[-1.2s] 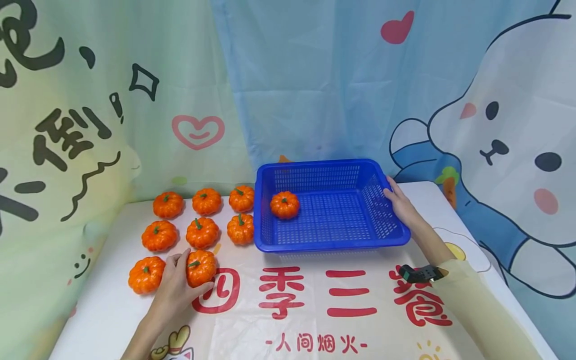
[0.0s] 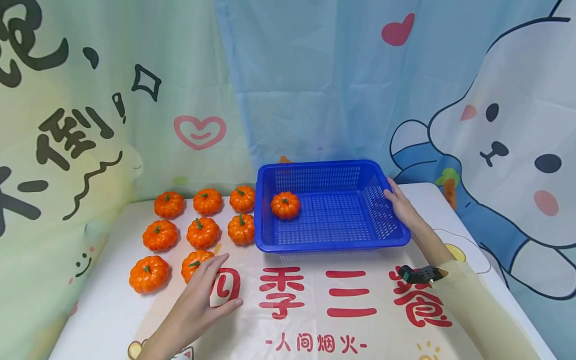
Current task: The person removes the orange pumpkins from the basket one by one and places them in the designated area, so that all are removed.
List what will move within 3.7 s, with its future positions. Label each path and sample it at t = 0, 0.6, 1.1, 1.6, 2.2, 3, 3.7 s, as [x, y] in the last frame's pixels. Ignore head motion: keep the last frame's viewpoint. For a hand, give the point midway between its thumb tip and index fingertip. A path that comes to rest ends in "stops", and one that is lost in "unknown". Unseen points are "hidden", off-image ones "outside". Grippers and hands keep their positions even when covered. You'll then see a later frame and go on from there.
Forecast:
small orange pumpkin: [285, 206] [285, 206] [285, 206] [285, 206] [288, 206] [290, 207] [301, 202]
left hand: [245, 274] [258, 278] [268, 247] [296, 191] [301, 205] [304, 208] [315, 203]

